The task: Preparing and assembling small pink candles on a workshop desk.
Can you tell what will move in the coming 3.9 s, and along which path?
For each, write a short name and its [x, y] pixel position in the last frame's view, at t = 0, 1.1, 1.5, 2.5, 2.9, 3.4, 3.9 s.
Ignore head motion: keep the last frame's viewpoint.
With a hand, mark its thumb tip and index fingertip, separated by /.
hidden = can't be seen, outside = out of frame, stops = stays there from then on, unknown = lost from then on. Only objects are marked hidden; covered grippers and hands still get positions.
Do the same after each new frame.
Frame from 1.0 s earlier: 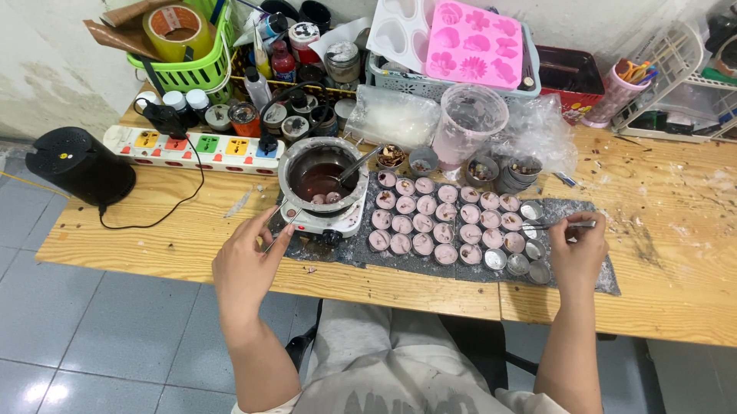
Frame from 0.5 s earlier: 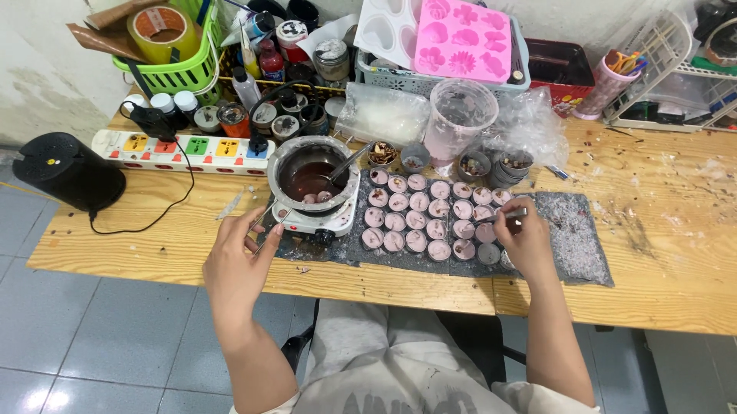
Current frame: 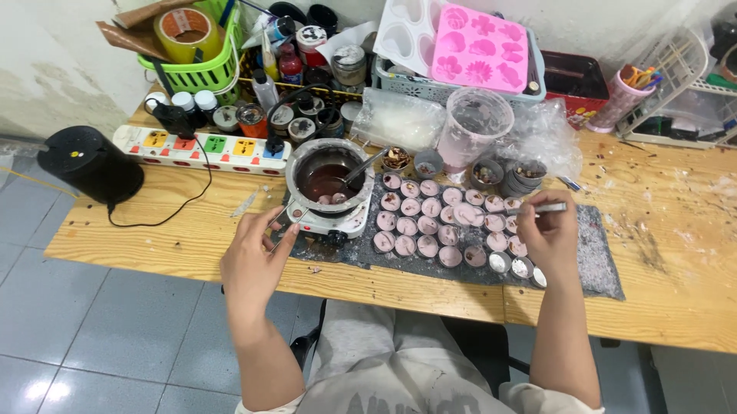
metal tweezers: [530, 210] [533, 213] [519, 218] [502, 186] [355, 163] [429, 178] [418, 204]
small pink candle: [466, 214] [340, 194] stops
small pink candle: [474, 216] [474, 216] [474, 216] [435, 179] [327, 172] [320, 183] [320, 183]
right hand: [522, 207]/[535, 199] [527, 207]/[538, 205] [521, 212]/[531, 213] [505, 180]/[515, 175] [350, 162]/[356, 152] [415, 184]/[425, 174] [412, 207]/[419, 198]

